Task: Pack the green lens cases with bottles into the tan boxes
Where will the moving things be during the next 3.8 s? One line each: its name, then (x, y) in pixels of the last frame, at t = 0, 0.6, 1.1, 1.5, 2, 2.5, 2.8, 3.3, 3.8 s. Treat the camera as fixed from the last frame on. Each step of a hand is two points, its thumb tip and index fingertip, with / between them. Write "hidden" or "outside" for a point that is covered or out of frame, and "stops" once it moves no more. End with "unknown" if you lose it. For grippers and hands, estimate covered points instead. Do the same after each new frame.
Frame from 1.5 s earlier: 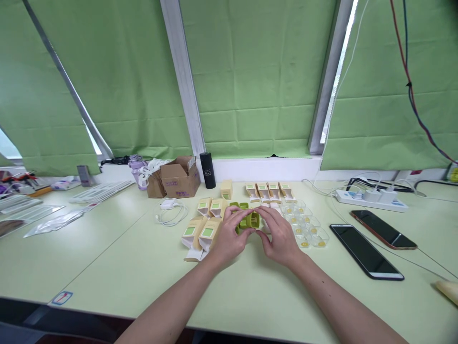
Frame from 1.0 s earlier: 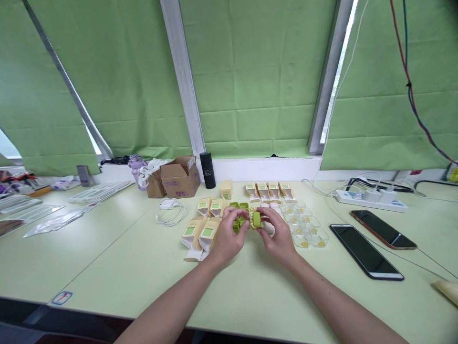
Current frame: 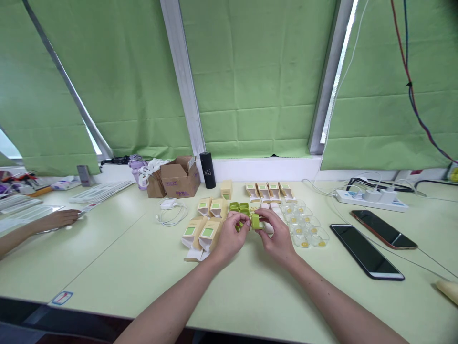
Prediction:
left hand: (249, 221)/(251, 224) (249, 219)/(249, 223) (245, 217)/(246, 219) (249, 226)/(248, 210) stops

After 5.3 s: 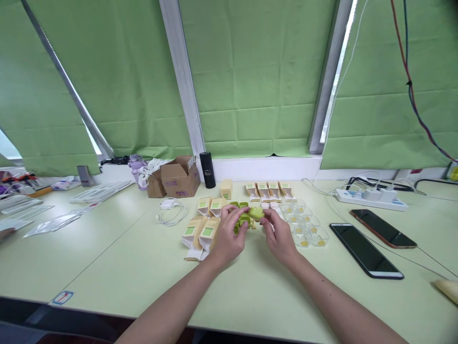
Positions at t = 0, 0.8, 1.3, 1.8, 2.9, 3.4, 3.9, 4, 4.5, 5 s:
green case lid with yellow loop: (255, 214) (250, 216) (243, 211) (245, 213) (246, 214) (246, 215) (245, 215) (246, 215) (248, 220) (250, 221)
small pale pink bottle insert: hidden (269, 227) (269, 227) (268, 226) (266, 214) (267, 217) (262, 213) (261, 213) (258, 219) (258, 220)
right hand: (262, 218)/(258, 215) (270, 210)/(265, 216) (272, 225)/(268, 218) (273, 229)/(269, 223) (267, 216)/(267, 209) (260, 220)/(263, 212) (261, 217)/(260, 209) (261, 215)/(260, 209) (258, 218)/(256, 217) (257, 218)/(255, 218)

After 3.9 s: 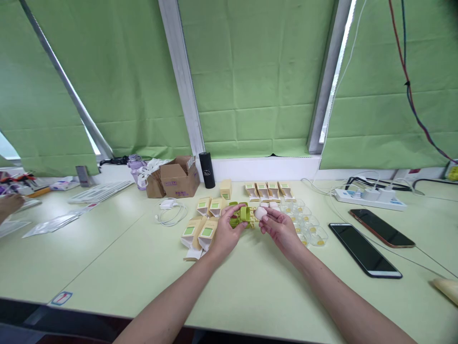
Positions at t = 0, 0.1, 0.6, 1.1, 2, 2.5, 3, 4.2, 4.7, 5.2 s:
small pale pink bottle insert: (261, 213) (260, 213) (257, 219) (258, 220) (258, 219) (256, 219) (252, 218) (254, 223) stops
left hand: (245, 223)/(244, 205) (247, 224)/(246, 206) (250, 228)/(251, 211) (250, 229)/(252, 214) (250, 224)/(253, 209) (252, 225)/(253, 206) (247, 220)/(250, 204) (252, 219)/(254, 207) (251, 219)/(254, 208) (258, 223)/(255, 208)
right hand: (261, 216)/(259, 209) (261, 215)/(259, 209) (257, 218)/(256, 217) (256, 218)/(254, 218) (257, 217)/(254, 210) (256, 217)/(256, 214) (251, 223)/(254, 219) (256, 226)/(248, 217) (255, 226)/(248, 216) (257, 230)/(248, 217)

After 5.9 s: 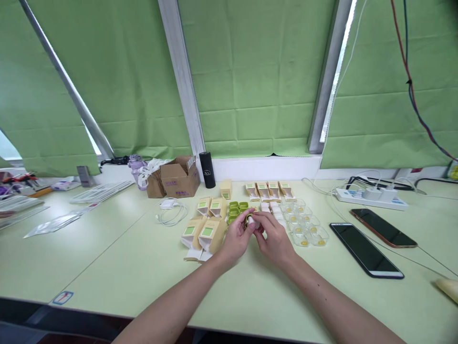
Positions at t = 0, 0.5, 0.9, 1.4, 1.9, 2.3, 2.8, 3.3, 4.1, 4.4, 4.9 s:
green case lid with yellow loop: (248, 222) (248, 221) (251, 218) (251, 216) (250, 214) (252, 218) (251, 221) (248, 215) (243, 207) stops
small pale pink bottle insert: (252, 222) (252, 221) (254, 221) (253, 220) (258, 211) (257, 211) hidden hidden (248, 212) (247, 212) (245, 210)
clear case cup with yellow sticker: (303, 240) (303, 240) (303, 240) (303, 240) (303, 240) (303, 240) (303, 240) (303, 240) (294, 239) (258, 242) (255, 237)
left hand: (258, 223)/(256, 209) (258, 222)/(255, 209) (258, 223)/(256, 207) (257, 225)/(254, 205) (246, 218)/(245, 204) (245, 222)/(253, 211) (244, 226)/(254, 214) (249, 222)/(247, 208) (244, 209)/(242, 208) (243, 209)/(241, 208) (240, 207)/(238, 206)
right hand: (258, 227)/(249, 218) (258, 227)/(249, 218) (256, 228)/(251, 211) (258, 226)/(253, 212) (259, 217)/(261, 207) (261, 213)/(261, 209) (259, 213)/(257, 214) (265, 214)/(264, 212) (303, 240)/(298, 244) (272, 246)/(265, 247) (261, 244)/(256, 230)

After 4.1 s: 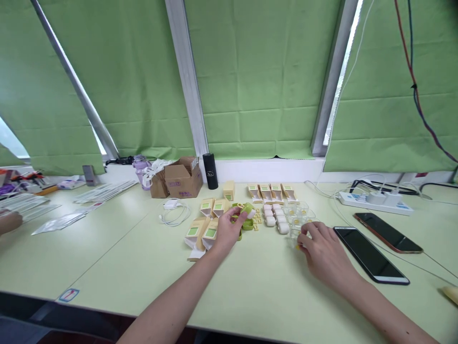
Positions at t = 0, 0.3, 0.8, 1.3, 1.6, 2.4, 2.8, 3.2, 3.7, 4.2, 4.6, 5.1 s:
green case lid with yellow loop: (246, 208) (247, 208) (244, 207) (240, 204) (241, 204) (243, 206) (244, 207) (245, 207) (248, 209) (251, 210) (252, 212) (254, 215)
small pale pink bottle insert: (251, 214) (251, 213) (248, 211) (244, 209) (245, 209) (247, 211) (248, 211) (249, 213) (251, 215) (254, 218) (254, 220) (256, 223)
clear case cup with yellow sticker: (298, 242) (262, 244) (258, 239) (259, 219) (260, 218) (260, 221) (258, 222) stops
right hand: (306, 243)/(301, 247) (276, 248)/(268, 249) (264, 246)/(259, 231) (264, 219)/(262, 217) (267, 215)/(266, 219) (265, 220)/(267, 215) (258, 228)/(262, 215) stops

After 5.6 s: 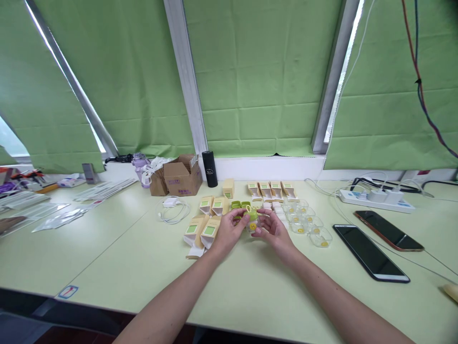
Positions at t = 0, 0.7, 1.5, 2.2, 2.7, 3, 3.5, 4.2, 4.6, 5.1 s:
green case lid with yellow loop: (253, 216) (255, 219) (258, 217) (264, 213) (260, 215) (257, 217) (257, 220) (259, 228) (262, 234) (262, 234)
clear case cup with yellow sticker: (253, 225) (255, 225) (261, 219) (266, 217) (263, 216) (262, 218) (261, 222) (260, 235) (262, 242) (262, 242)
left hand: (251, 215)/(250, 210) (250, 213)/(250, 209) (260, 227)/(254, 210) (254, 223)/(257, 215) (257, 222)/(253, 207) (261, 226)/(254, 207) (259, 231)/(259, 213) (263, 242)/(263, 225) (265, 247)/(265, 232) (267, 247)/(264, 229)
right hand: (255, 229)/(257, 212) (255, 227)/(258, 211) (262, 220)/(262, 211) (272, 213)/(266, 209) (268, 217)/(270, 205) (259, 226)/(268, 205) (267, 216)/(269, 205) (273, 211)/(275, 207) stops

